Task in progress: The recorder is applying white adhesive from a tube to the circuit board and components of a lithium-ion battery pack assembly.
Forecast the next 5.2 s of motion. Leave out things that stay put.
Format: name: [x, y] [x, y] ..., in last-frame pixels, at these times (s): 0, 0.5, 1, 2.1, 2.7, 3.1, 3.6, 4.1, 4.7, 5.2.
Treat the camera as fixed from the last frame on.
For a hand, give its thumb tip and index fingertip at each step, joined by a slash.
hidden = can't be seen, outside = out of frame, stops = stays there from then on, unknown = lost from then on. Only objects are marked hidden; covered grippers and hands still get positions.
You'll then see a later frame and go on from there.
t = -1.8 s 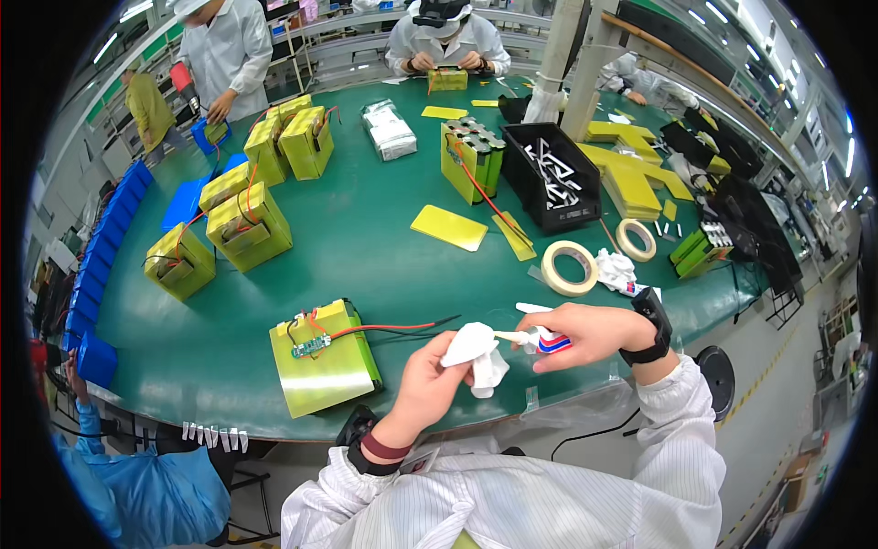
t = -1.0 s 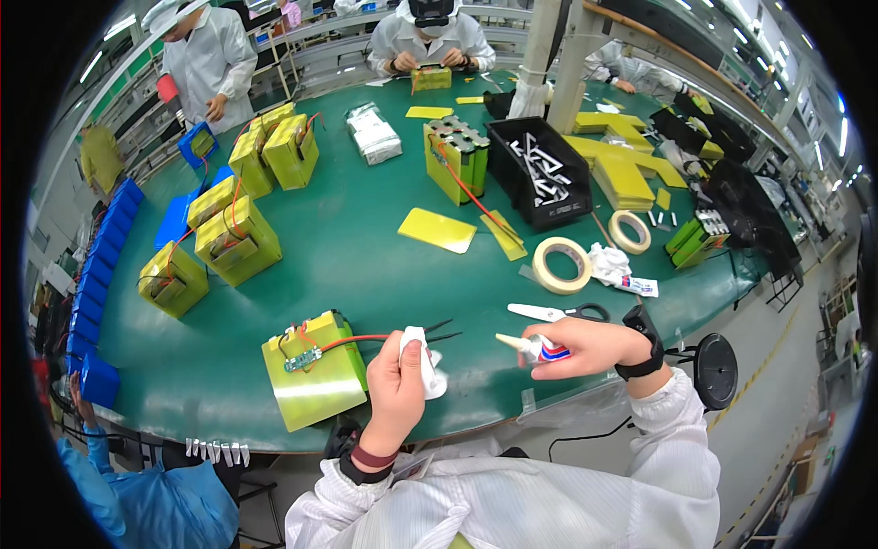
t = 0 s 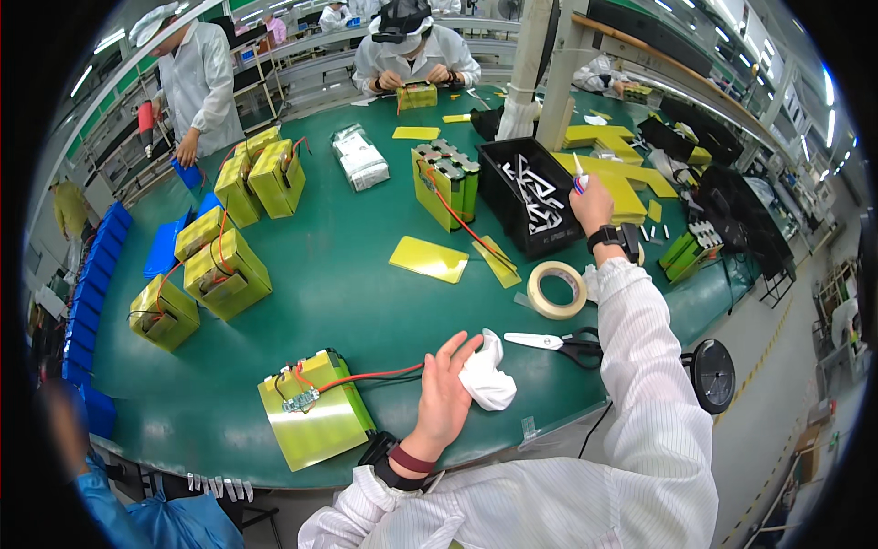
white Kafuter adhesive tube: [582, 181] [510, 380] [651, 259] [323, 448] [335, 456] [340, 462] [341, 463] [346, 467] [349, 455] [370, 401]
white wiping cloth: [487, 373] [466, 376] [605, 268] [585, 276] stops
left hand: [430, 352]/[466, 333] [457, 381]/[444, 340] [437, 438]/[439, 404] [324, 466]/[314, 435] [343, 491]/[302, 447] [354, 504]/[321, 462] [355, 505]/[324, 466] [360, 515]/[344, 479] [357, 485]/[343, 448] [348, 446]/[311, 394]
right hand: [576, 188]/[586, 181] [486, 401]/[491, 362] [622, 262]/[633, 253] [348, 474]/[313, 418] [360, 404]/[354, 442] [368, 396]/[363, 435] [370, 396]/[357, 430] [354, 428]/[350, 455] [366, 416]/[356, 438] [381, 377]/[352, 391]

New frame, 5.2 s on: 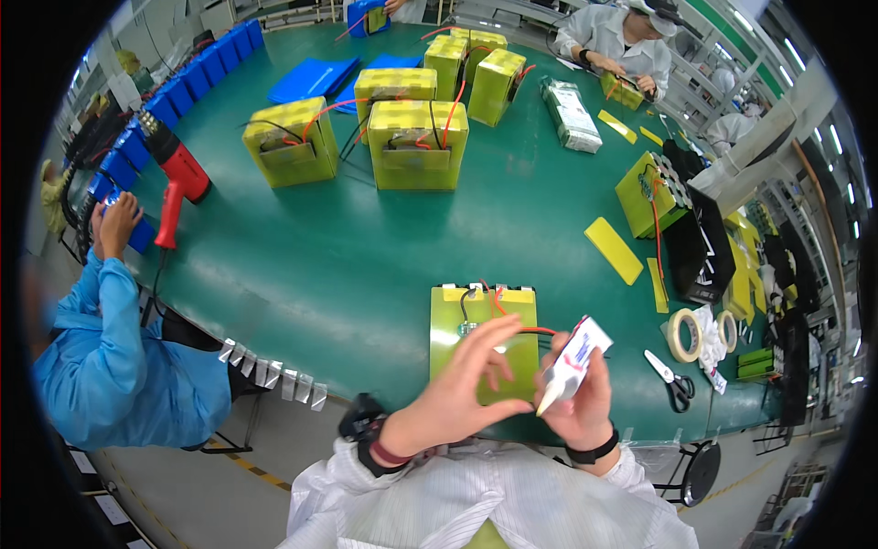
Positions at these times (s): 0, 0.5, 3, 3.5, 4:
white Kafuter adhesive tube: [573, 361] [573, 308] [573, 325] stops
left hand: [521, 396]/[521, 330] [435, 362]/[426, 327] unknown
right hand: [601, 344]/[555, 343] [562, 308]/[560, 296] [542, 335]/[571, 315] stops

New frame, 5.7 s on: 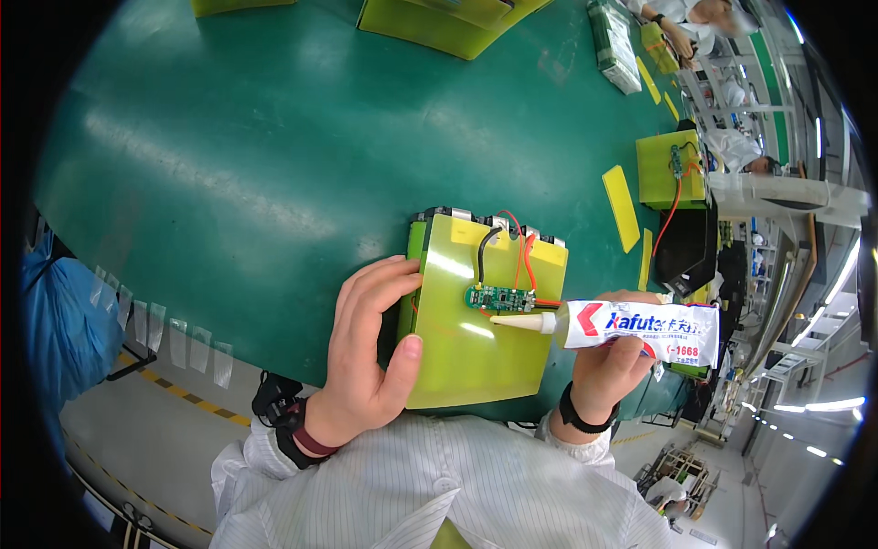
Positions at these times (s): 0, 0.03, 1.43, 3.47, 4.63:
white Kafuter adhesive tube: [634, 328] [634, 329] [627, 332] [663, 340] [640, 326]
right hand: [633, 344]/[620, 299] [631, 344]/[618, 301] [594, 332]/[604, 311] [679, 355]/[649, 316] [611, 317]/[628, 305]

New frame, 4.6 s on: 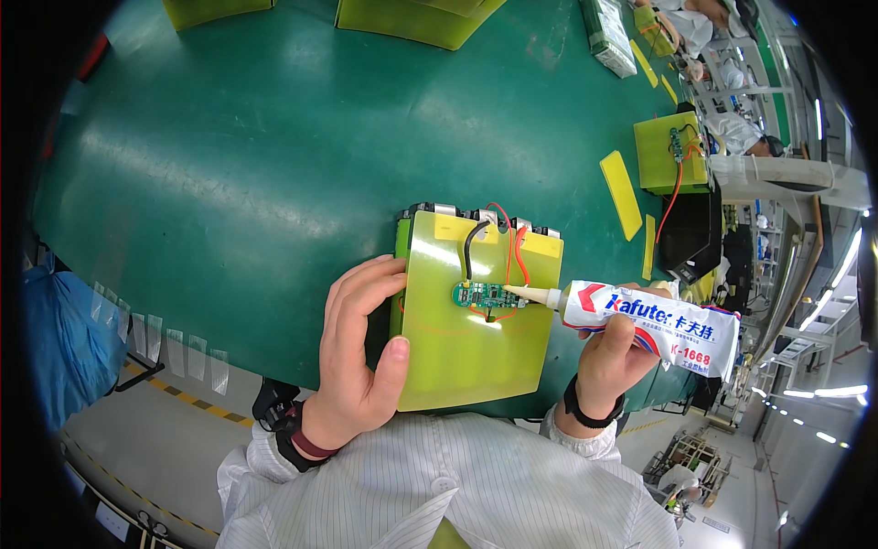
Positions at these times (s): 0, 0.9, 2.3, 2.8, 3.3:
right hand: [611, 310]/[629, 297] [633, 309]/[639, 291] [618, 318]/[622, 299] [619, 321]/[625, 300] [633, 316]/[628, 300]

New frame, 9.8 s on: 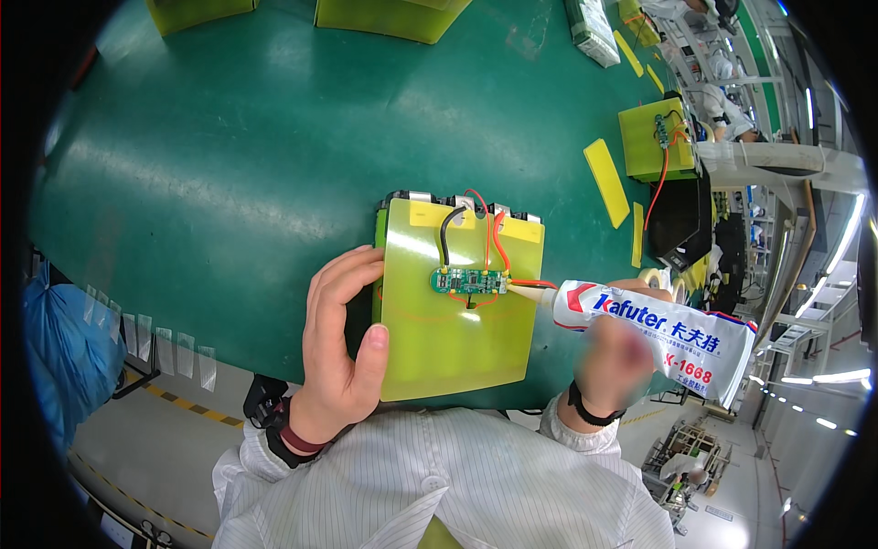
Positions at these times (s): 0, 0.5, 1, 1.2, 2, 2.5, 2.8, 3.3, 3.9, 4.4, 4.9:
white Kafuter adhesive tube: [645, 327] [644, 327] [645, 326] [643, 327] [641, 304] [621, 253] [621, 254] [622, 256] [638, 259] [647, 337] [559, 350]
right hand: [589, 316]/[620, 301] [585, 322]/[619, 301] [591, 319]/[616, 302] [589, 318]/[618, 303] [643, 303]/[613, 295] [592, 260]/[568, 254] unknown

